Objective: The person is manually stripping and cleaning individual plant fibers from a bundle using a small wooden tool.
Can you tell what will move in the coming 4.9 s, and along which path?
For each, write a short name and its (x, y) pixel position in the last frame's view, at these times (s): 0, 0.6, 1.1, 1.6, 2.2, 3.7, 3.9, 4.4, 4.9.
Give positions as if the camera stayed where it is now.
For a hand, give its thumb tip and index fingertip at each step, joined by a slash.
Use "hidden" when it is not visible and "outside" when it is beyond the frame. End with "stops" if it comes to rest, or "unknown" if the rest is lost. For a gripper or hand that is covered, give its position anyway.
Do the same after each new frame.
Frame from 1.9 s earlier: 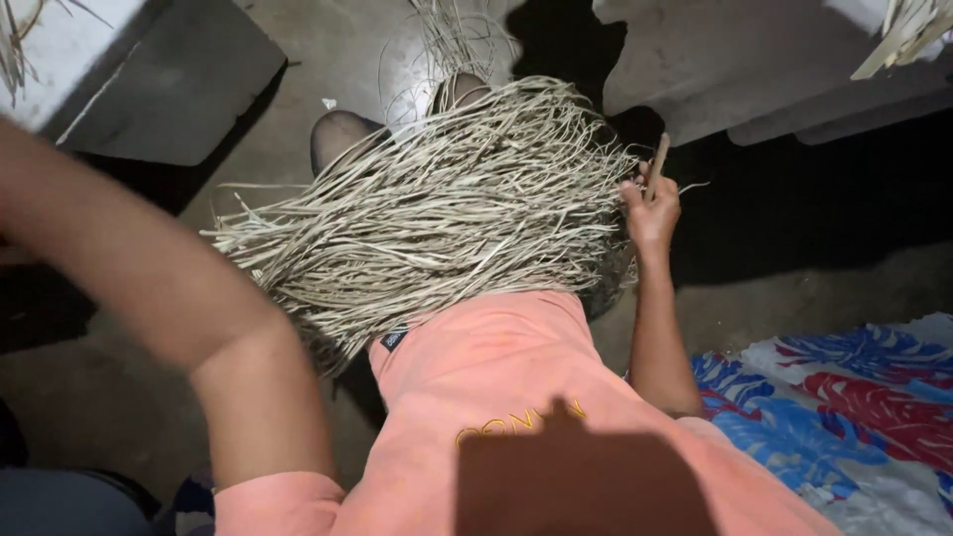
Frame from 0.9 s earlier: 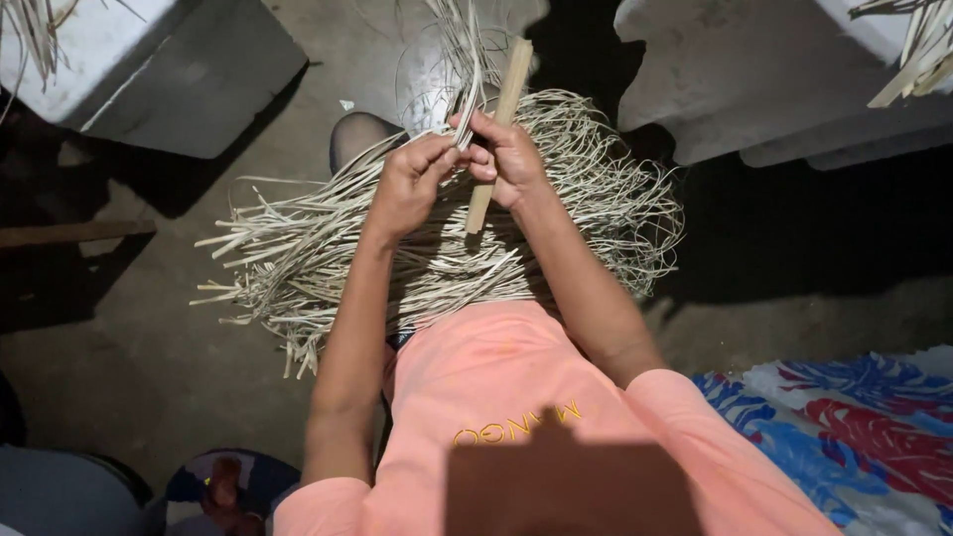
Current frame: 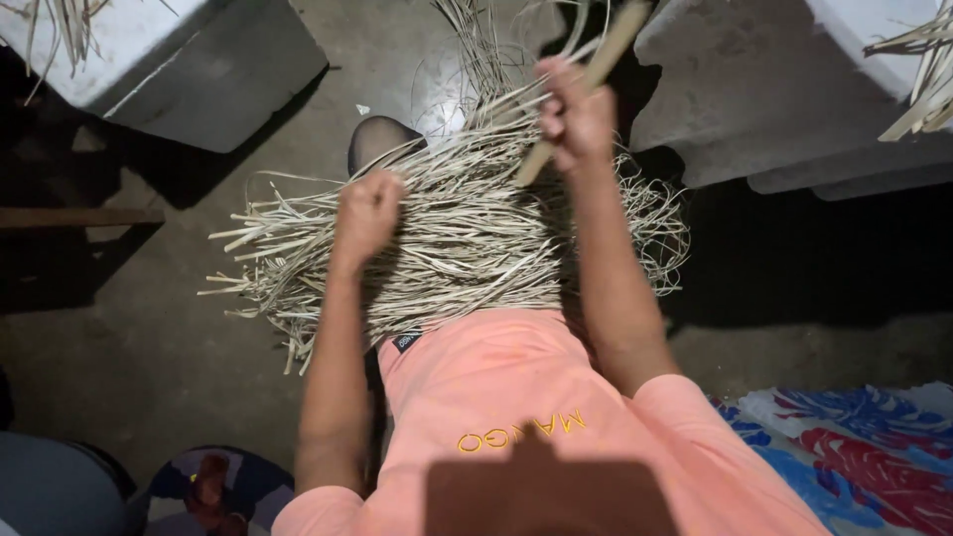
flat wooden scraping stick: (581, 92) (525, 147) (532, 177) (503, 148) (562, 80) (544, 99) (475, 188) (556, 76) (460, 190)
small bunch of pale fiber strips: (499, 116) (484, 137) (512, 171) (498, 170) (499, 211) (476, 198) (460, 219) (487, 223) (457, 232)
left hand: (395, 185)/(404, 200) (467, 179)/(470, 193) (506, 204)/(491, 217) (495, 198)/(481, 216) (475, 288)/(469, 310) (455, 270)/(451, 290) (459, 250)/(438, 269) (465, 308)/(450, 332) (458, 248)/(440, 275)
right hand: (547, 68)/(542, 71) (507, 123)/(496, 151) (511, 166)/(520, 185) (478, 146)/(497, 170) (536, 86)/(538, 122) (509, 109)/(512, 134) (453, 199)/(464, 214) (529, 73)/(537, 106) (433, 203)/(466, 229)

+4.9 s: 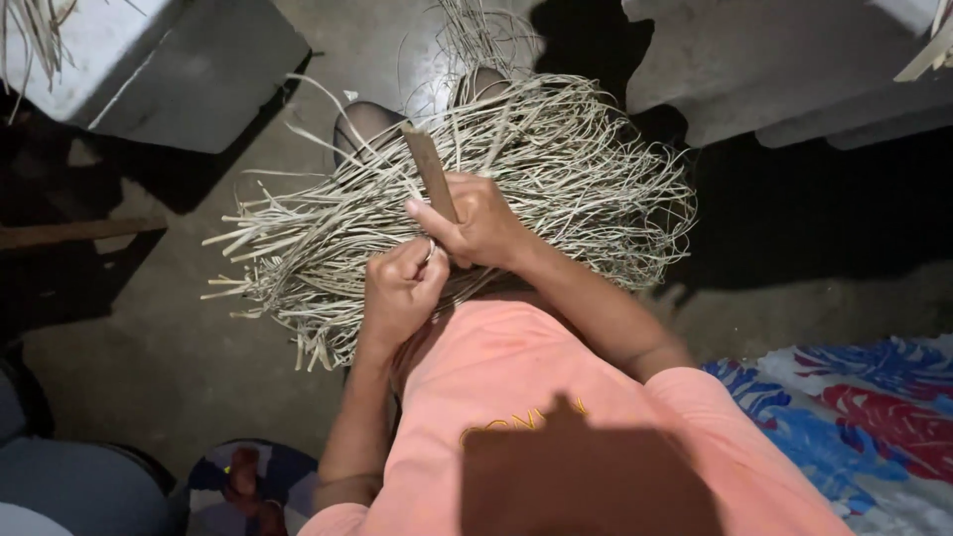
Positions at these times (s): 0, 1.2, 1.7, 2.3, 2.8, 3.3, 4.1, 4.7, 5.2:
flat wooden scraping stick: (438, 191) (439, 225) (515, 42) (432, 225) (532, 66) (454, 162) (467, 225) (506, 217) (590, 55)
small bunch of pale fiber strips: (438, 235) (452, 203) (496, 201) (469, 197) (500, 210) (462, 227) (454, 225) (456, 225) (476, 202)
left hand: (439, 251)/(423, 281) (459, 256)/(433, 286) (473, 329)/(448, 351) (453, 275)/(450, 286) (449, 311)/(433, 339) (456, 288)/(440, 323) (441, 259)/(444, 279) (436, 258)/(438, 277) (430, 292)/(430, 314)
right hand: (410, 207)/(448, 230) (406, 214)/(437, 220) (506, 58)/(496, 66) (413, 217)/(394, 214) (505, 72)/(511, 97) (437, 163)/(466, 178) (430, 190)/(453, 207) (479, 194)/(470, 187) (561, 43)/(547, 73)

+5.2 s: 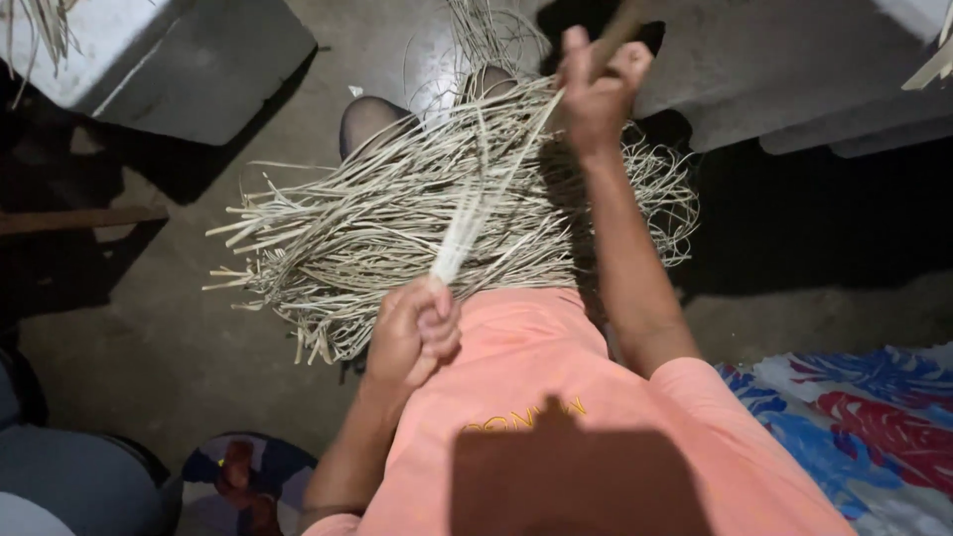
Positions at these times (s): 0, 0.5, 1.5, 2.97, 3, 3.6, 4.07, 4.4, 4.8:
flat wooden scraping stick: (602, 57) (499, 230) (487, 204) (457, 201) (445, 200) (564, 68) (495, 238) (528, 123) (563, 107)
small bunch of pale fiber strips: (484, 201) (455, 192) (457, 215) (463, 209) (469, 209) (503, 221) (460, 211) (477, 211) (477, 204)
left hand: (435, 289)/(435, 311) (437, 247)/(448, 279) (451, 253)/(461, 280) (453, 245)/(444, 261) (454, 247)/(444, 262) (460, 326)/(453, 345) (438, 240)/(446, 246) (455, 278)/(466, 301) (441, 270)/(431, 295)
right hand: (573, 44)/(558, 73) (442, 209)/(447, 227) (447, 176)/(459, 204) (427, 210)/(425, 206) (423, 212)/(435, 214) (533, 51)/(533, 94) (458, 209)/(456, 215) (491, 118)/(505, 139) (524, 108)/(513, 119)

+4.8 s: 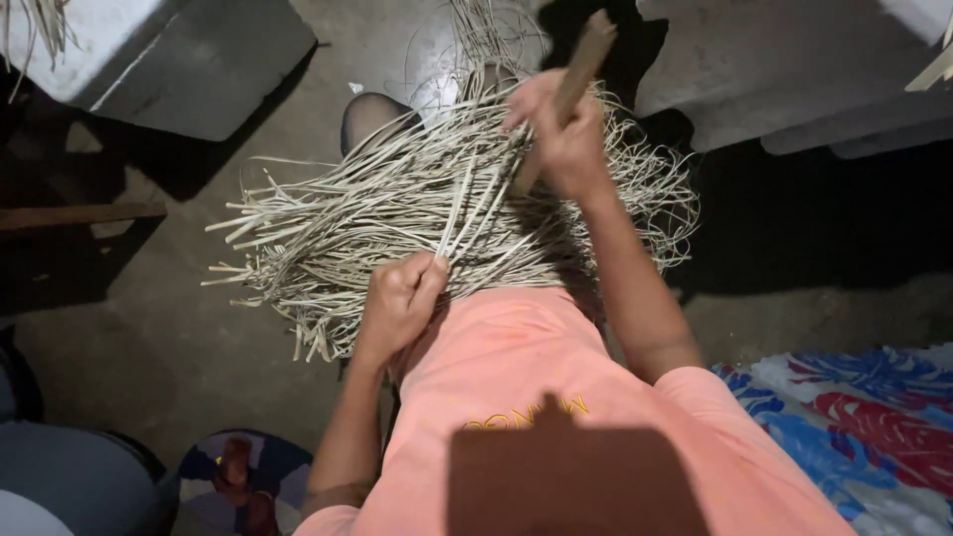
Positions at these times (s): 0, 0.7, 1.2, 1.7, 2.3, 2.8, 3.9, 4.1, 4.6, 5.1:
flat wooden scraping stick: (563, 104) (573, 60) (497, 159) (489, 171) (500, 170) (438, 193) (443, 172) (509, 102) (537, 135) (453, 177)
small bunch of pale fiber strips: (476, 201) (493, 215) (456, 216) (462, 226) (462, 223) (458, 197) (475, 188) (484, 187) (460, 167) (474, 193)
left hand: (441, 268)/(430, 292) (434, 307)/(419, 341) (443, 251)/(423, 283) (446, 257)/(430, 279) (446, 252)/(433, 274) (445, 241)/(431, 274) (460, 226)/(462, 240) (443, 233)/(452, 245) (447, 216)/(457, 226) (460, 228)/(465, 227)
right hand: (524, 105)/(513, 116) (550, 66)/(587, 63) (461, 170)/(456, 189) (458, 185)/(441, 197) (464, 176)/(440, 180) (413, 188)/(450, 212) (436, 186)/(466, 196) (511, 118)/(524, 136) (506, 138)/(503, 160) (434, 184)/(457, 194)

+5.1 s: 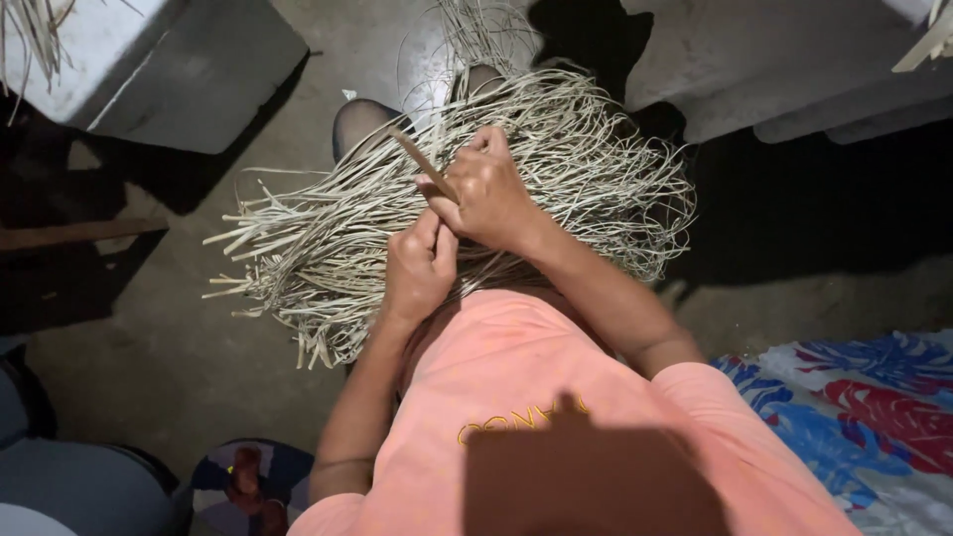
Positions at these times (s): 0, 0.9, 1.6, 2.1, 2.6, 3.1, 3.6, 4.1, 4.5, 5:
flat wooden scraping stick: (438, 179) (457, 171) (545, 69) (418, 228) (536, 44) (444, 257) (576, 44) (479, 218) (527, 86) (435, 198)
small bunch of pale fiber strips: (459, 194) (444, 200) (466, 208) (443, 223) (484, 215) (435, 226) (455, 205) (419, 198) (460, 206) (432, 220)
left hand: (446, 229)/(451, 228) (426, 252)/(437, 260) (421, 298)/(428, 307) (436, 275)/(432, 282) (424, 329)/(435, 333) (404, 249)/(400, 264) (404, 286)/(419, 298) (404, 251)/(420, 259) (421, 306)/(434, 319) (418, 262)/(411, 266)
right hand: (418, 187)/(443, 195) (446, 178)/(471, 174) (522, 66)/(538, 103) (406, 228)/(388, 214) (519, 54)/(523, 68) (400, 224)/(424, 230) (536, 30)/(559, 56) (419, 204)/(401, 207) (495, 77)/(503, 83) (423, 200)/(416, 194)

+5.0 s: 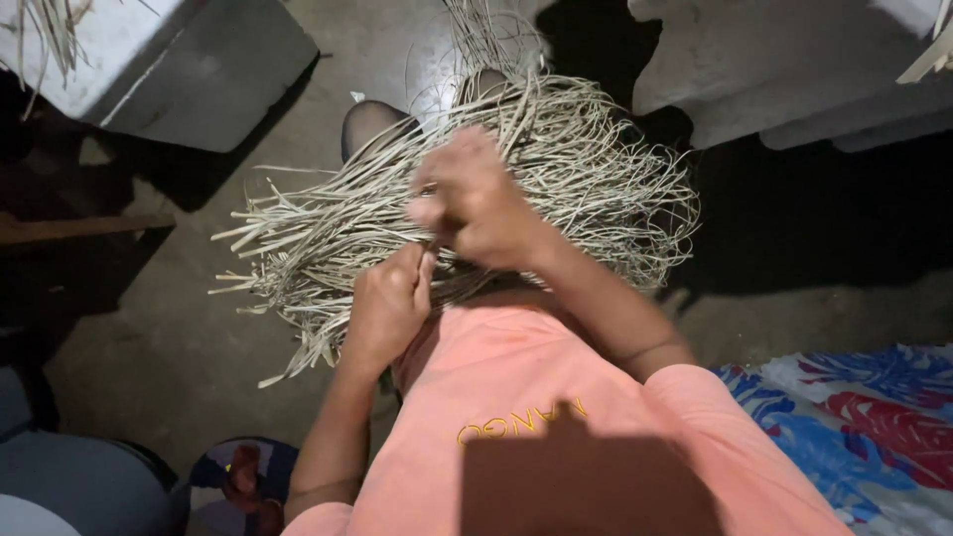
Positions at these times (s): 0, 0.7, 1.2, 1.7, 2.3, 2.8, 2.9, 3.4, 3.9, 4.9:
flat wooden scraping stick: (444, 201) (559, 57) (450, 184) (492, 216) (546, 94) (389, 233) (383, 238) (463, 119) (549, 86) (374, 239)
small bunch of pale fiber strips: (439, 223) (430, 201) (432, 225) (422, 232) (461, 227) (449, 214) (446, 214) (425, 240) (443, 192) (416, 252)
left hand: (425, 265)/(417, 268) (396, 269)/(403, 283) (419, 258)/(433, 268) (408, 260)/(422, 267) (409, 318)/(416, 332) (404, 281)/(395, 297) (400, 282)/(394, 299) (353, 342)/(361, 352) (390, 287)/(394, 305) (392, 288)/(393, 305)
right hand: (431, 202)/(425, 197) (533, 43)/(534, 52) (423, 156)/(446, 178) (444, 184)/(441, 191) (520, 79)/(532, 102) (366, 264)/(401, 253) (352, 254)/(396, 250) (458, 130)/(478, 146) (521, 90)/(523, 105) (361, 256)/(347, 230)

